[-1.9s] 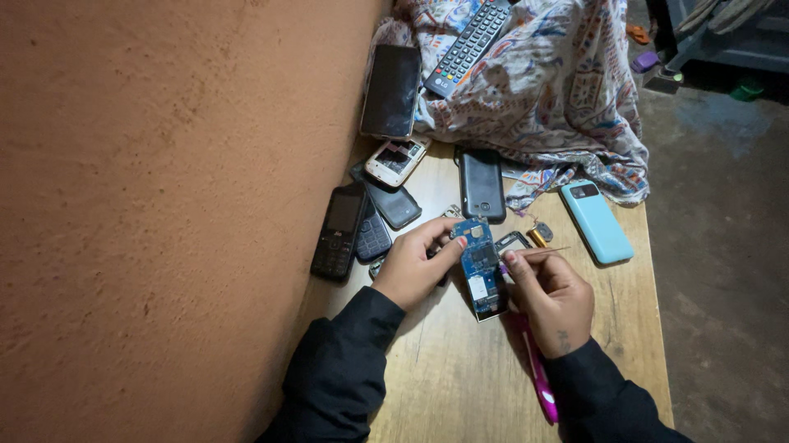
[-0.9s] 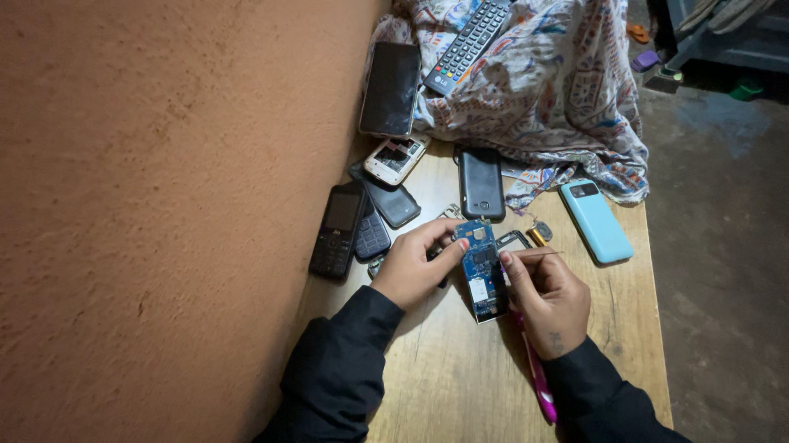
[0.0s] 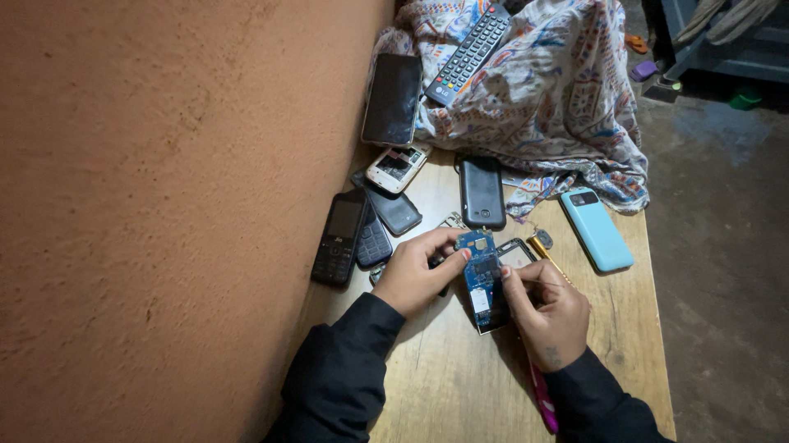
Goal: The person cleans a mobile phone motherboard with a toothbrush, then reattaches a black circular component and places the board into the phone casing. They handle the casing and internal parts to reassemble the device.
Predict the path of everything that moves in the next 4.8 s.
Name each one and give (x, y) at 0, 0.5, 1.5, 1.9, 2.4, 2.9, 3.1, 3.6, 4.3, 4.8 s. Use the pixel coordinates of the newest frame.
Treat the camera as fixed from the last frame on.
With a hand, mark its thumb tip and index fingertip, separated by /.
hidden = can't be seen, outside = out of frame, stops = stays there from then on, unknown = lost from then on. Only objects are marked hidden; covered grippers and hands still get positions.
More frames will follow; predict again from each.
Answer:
thin metal pick: (535, 282) (533, 282) (533, 287) (534, 286) (534, 285) (533, 287) (533, 286) (530, 285) (545, 275) (542, 262)

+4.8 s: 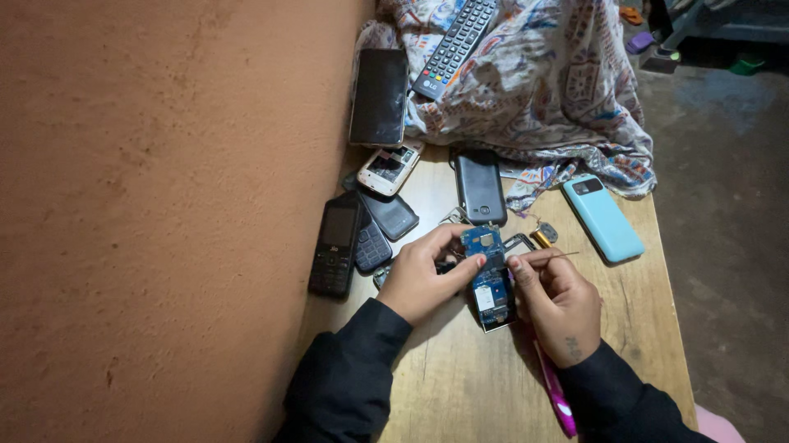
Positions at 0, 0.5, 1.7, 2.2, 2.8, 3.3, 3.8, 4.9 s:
blue phone motherboard with attached screen: (489, 276) (488, 276) (489, 278) (489, 278) (488, 265) (394, 253) (478, 270) (525, 282)
black circular plastic component: (446, 262) (447, 261) (447, 263) (448, 263) hidden hidden (426, 273) (459, 283)
thin metal pick: (550, 257) (549, 260) (550, 263) (553, 262) (562, 256) (567, 253) (541, 259) hidden
left hand: (481, 261)/(476, 232) (480, 259)/(477, 231) (482, 260)/(474, 231) (482, 263)/(474, 233) (473, 241)/(482, 223) (396, 223)/(416, 194) (439, 226)/(458, 224) (460, 248)/(494, 270)
right hand: (516, 264)/(513, 267) (515, 264)/(515, 271) (516, 267)/(517, 272) (518, 266)/(517, 272) (544, 255)/(537, 260) (548, 248)/(538, 258) (511, 269)/(510, 269) (542, 285)/(541, 275)

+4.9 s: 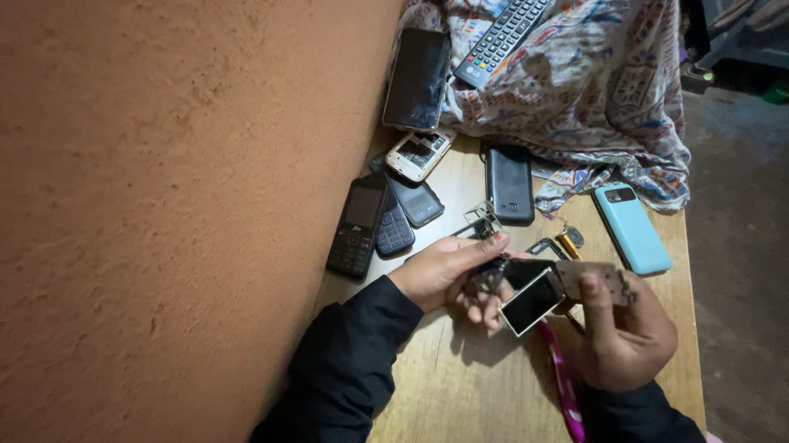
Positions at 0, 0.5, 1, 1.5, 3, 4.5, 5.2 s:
blue phone motherboard with attached screen: (561, 281) (558, 260) (554, 245) (559, 232) (539, 240) (550, 236) (525, 233)
black circular plastic component: (489, 273) (493, 235) (493, 215) (503, 197) hidden (488, 205) (463, 203)
left hand: (498, 237)/(526, 264) (503, 243)/(508, 267) (492, 230)/(507, 204) (510, 242)/(489, 192) (487, 216)/(485, 201) (492, 221)/(477, 187) (487, 213)/(472, 159)
right hand: (579, 285)/(579, 275) (621, 267)/(577, 258) (604, 262)/(563, 262) (596, 268)/(560, 254) (597, 258)/(555, 257) (603, 252)/(557, 249) (545, 281)/(556, 227)

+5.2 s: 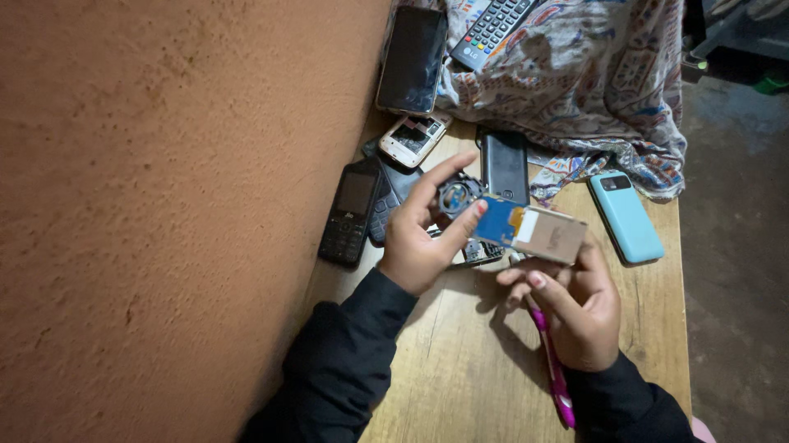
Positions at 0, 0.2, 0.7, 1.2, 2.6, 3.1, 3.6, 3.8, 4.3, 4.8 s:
blue phone motherboard with attached screen: (520, 228) (510, 238) (485, 248) (486, 254) (483, 248) (489, 240) (498, 235) (499, 234) (495, 230) (484, 234)
black circular plastic component: (459, 197) (456, 196) (460, 182) (463, 187) (481, 203) hidden hidden hidden hidden hidden
left hand: (482, 207)/(469, 151) (480, 211)/(464, 149) (470, 202)/(461, 149) (469, 204)/(465, 152) (468, 199)/(459, 152) (476, 211)/(467, 150) (486, 220)/(484, 184) (479, 213)/(482, 198) (497, 238)/(509, 209) (495, 224)/(513, 210)
right hand: (539, 277)/(551, 222) (534, 270)/(551, 217) (551, 262)/(517, 247) (550, 269)/(517, 253) (531, 268)/(515, 252) (528, 271)/(522, 248) (534, 272)/(529, 247) (541, 267)/(537, 243) (534, 264)/(532, 238) (507, 282)/(508, 247)

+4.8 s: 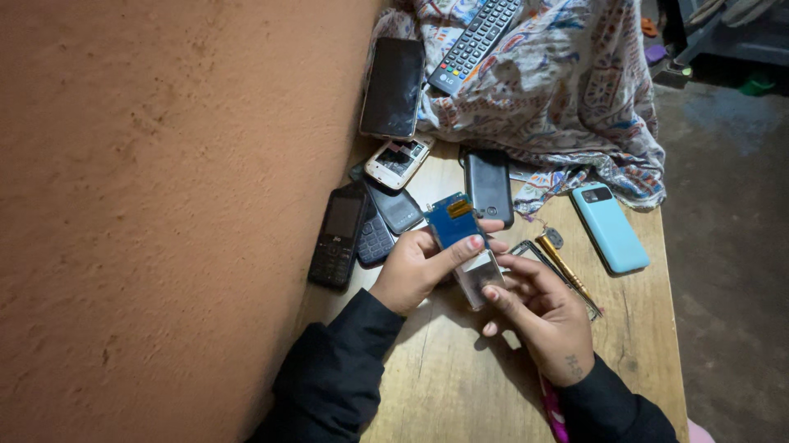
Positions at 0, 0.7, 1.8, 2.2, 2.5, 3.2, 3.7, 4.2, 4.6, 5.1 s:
blue phone motherboard with attached screen: (469, 251) (473, 252) (483, 270) (439, 258) (432, 350) (453, 353) (449, 343) stops
black circular plastic component: hidden hidden (478, 241) (461, 206) (448, 304) (481, 332) (479, 328) (471, 321) stops
small gray oval speaker: (554, 237) (554, 237) (554, 237) (554, 237) (554, 237) (552, 232) (551, 227) (484, 318) (482, 318) (478, 320)
left hand: (476, 243)/(494, 227) (478, 246)/(491, 219) (492, 269)/(503, 218) (456, 238)/(465, 197) (452, 342)/(439, 284) (476, 352)/(459, 306) (479, 356)/(457, 312) (474, 346)/(459, 307) stops
right hand: (494, 296)/(495, 262) (501, 291)/(497, 260) (531, 278)/(527, 262) (550, 261)/(553, 244) (542, 272)/(547, 258) (562, 254)/(559, 239) (551, 235)/(560, 224) (504, 329)/(497, 314) (498, 331)/(496, 317) (501, 339)/(488, 323)

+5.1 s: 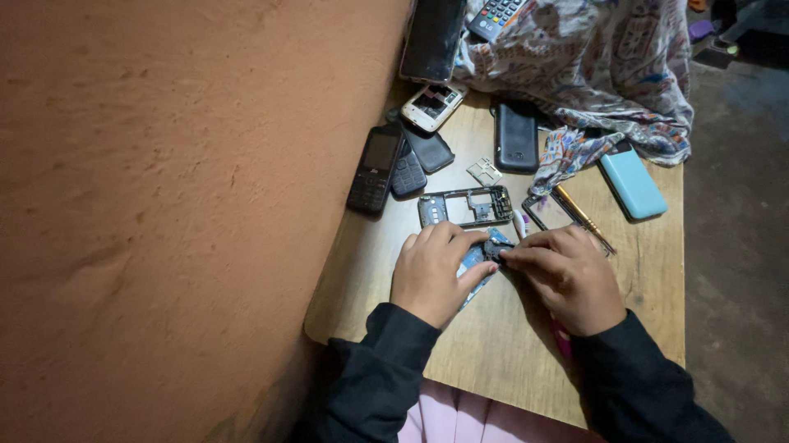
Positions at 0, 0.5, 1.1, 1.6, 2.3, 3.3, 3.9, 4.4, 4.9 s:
blue phone motherboard with attached screen: (472, 263) (471, 269) (473, 274) (475, 278) (472, 275) (471, 278) (471, 282) (476, 293) (476, 293)
black circular plastic component: (496, 251) (493, 250) (491, 249) (488, 246) (495, 242) (492, 248) (489, 248) (484, 260) (489, 267)
pink and white toothbrush: (556, 322) (556, 322) (556, 322) (556, 322) (556, 322) (556, 322) (530, 299) stops
left hand: (494, 269)/(482, 237) (492, 269)/(483, 236) (493, 266)/(481, 238) (490, 256)/(480, 235) (485, 256)/(479, 234) (485, 257)/(480, 234) (484, 261)/(477, 238) (484, 270)/(479, 247) (473, 274)/(479, 258)
right hand: (520, 270)/(509, 254) (517, 267)/(509, 251) (519, 275)/(503, 252) (522, 260)/(507, 237) (513, 249)/(512, 229) (494, 265)/(504, 234) (497, 265)/(505, 240) (515, 265)/(509, 253) (508, 280)/(499, 259)

